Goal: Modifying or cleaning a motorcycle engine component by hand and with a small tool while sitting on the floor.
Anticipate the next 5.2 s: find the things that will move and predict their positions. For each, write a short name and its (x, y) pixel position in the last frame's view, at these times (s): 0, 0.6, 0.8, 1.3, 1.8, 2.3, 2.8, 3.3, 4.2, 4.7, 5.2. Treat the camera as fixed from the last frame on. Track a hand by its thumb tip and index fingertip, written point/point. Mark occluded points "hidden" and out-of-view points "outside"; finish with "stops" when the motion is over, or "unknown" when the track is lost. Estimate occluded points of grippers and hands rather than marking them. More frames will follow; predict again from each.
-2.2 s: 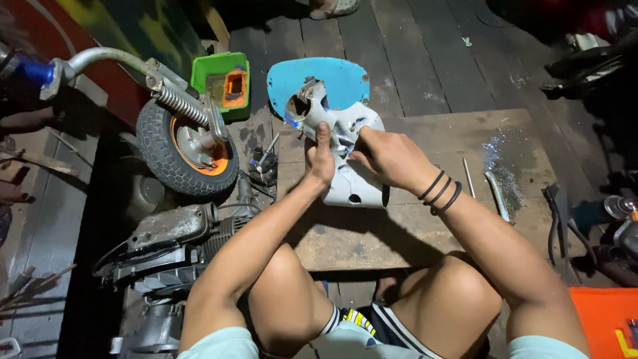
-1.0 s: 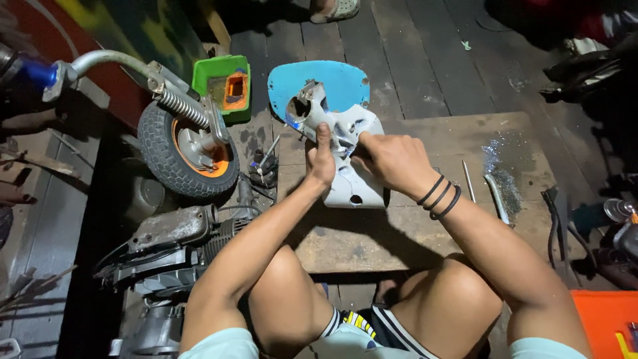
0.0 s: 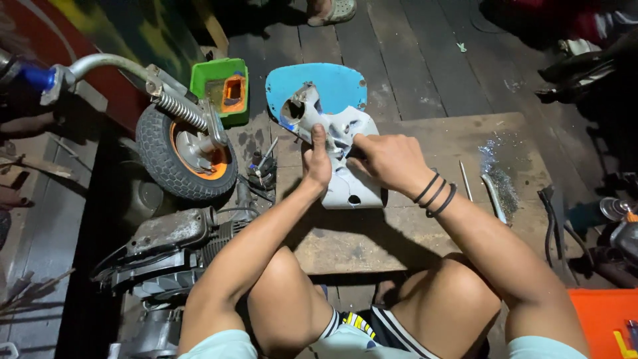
left hand: (317, 132)/(334, 159) (324, 130)/(322, 133) (325, 131)/(323, 133) (319, 131)/(332, 160) (318, 130)/(336, 158) (322, 133)/(319, 134) (326, 133)/(323, 133) (329, 133)/(326, 135) (326, 132)/(325, 139) (321, 129)/(328, 162) (319, 132)/(327, 163)

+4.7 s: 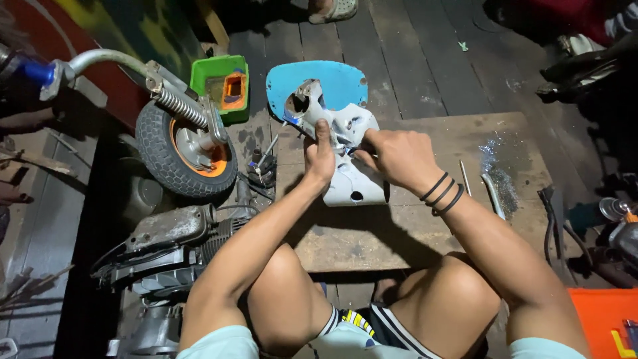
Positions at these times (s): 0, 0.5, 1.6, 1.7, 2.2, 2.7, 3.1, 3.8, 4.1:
left hand: (322, 127)/(328, 160) (320, 130)/(328, 162) (320, 122)/(332, 151) (320, 127)/(331, 158) (320, 124)/(328, 155) (323, 125)/(330, 156) (325, 124)/(330, 155) (323, 128)/(337, 158) (324, 126)/(324, 133)

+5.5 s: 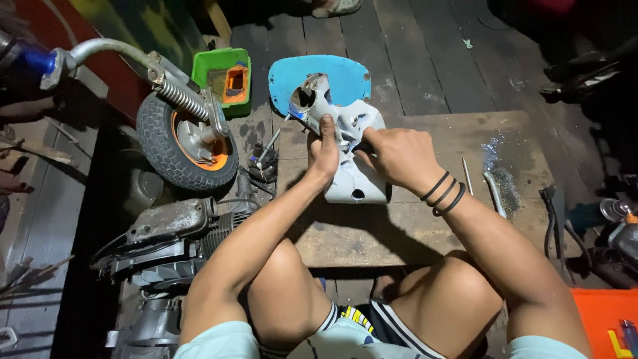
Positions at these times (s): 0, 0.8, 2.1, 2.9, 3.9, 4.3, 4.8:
left hand: (331, 122)/(329, 129) (327, 123)/(335, 157) (329, 124)/(337, 161) (333, 127)/(327, 135) (332, 125)/(328, 132) (332, 127)/(329, 134) (325, 124)/(333, 155)

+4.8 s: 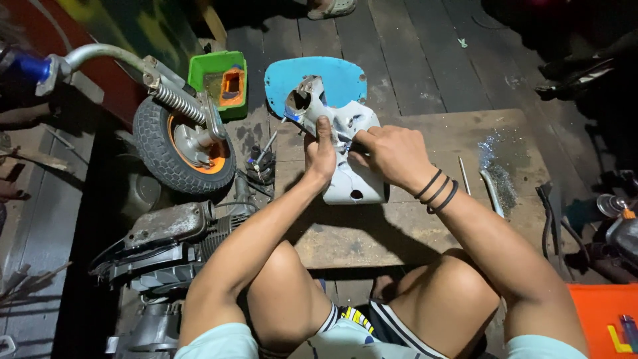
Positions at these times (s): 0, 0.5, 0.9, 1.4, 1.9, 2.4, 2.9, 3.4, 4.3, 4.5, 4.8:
left hand: (323, 124)/(332, 155) (322, 126)/(331, 160) (325, 123)/(338, 156) (332, 127)/(330, 132) (328, 123)/(326, 131) (328, 127)/(329, 134) (324, 124)/(329, 158) (327, 127)/(325, 132) (328, 128)/(327, 136) (327, 126)/(327, 135) (323, 125)/(328, 155)

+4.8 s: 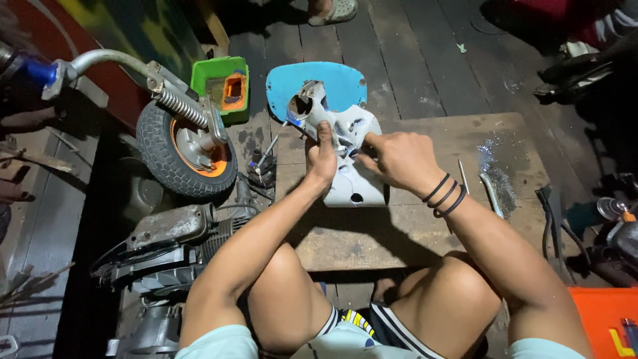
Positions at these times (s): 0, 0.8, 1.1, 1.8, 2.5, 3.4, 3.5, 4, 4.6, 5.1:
left hand: (323, 129)/(328, 158) (324, 127)/(330, 160) (327, 133)/(325, 140) (328, 123)/(327, 132) (322, 128)/(338, 162) (328, 131)/(326, 138) (329, 130)/(329, 137) (328, 132)/(327, 139) (327, 134)/(327, 140) (321, 129)/(327, 160)

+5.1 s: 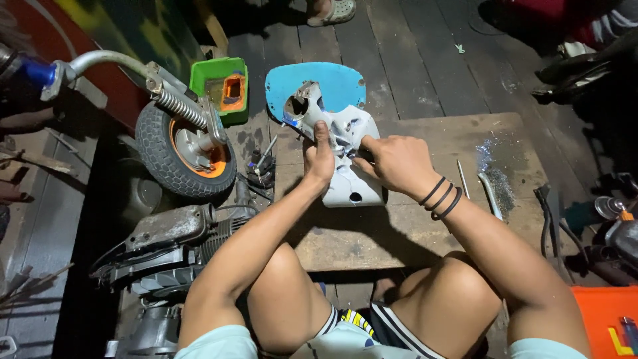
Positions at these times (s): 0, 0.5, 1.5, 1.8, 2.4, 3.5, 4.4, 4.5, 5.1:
white scooter handlebar housing: (340, 143) (341, 143) (340, 139) (344, 143) (333, 130) (324, 140) stops
small dark piece of sandpaper: (362, 154) (362, 155) (378, 141) (390, 134) (377, 129) (376, 110) (340, 155) stops
left hand: (321, 129)/(326, 160) (327, 132)/(325, 140) (325, 129)/(327, 144) (345, 129)/(333, 136) (329, 107)/(325, 132) (319, 121)/(321, 140) (327, 112)/(331, 141) (325, 117)/(329, 144) (326, 111)/(332, 127)
right hand: (363, 161)/(372, 152) (363, 161)/(373, 154) (374, 152)/(385, 147) (384, 141)/(385, 128) (376, 135)/(372, 127) (368, 118)/(373, 85) (351, 161)/(344, 149) stops

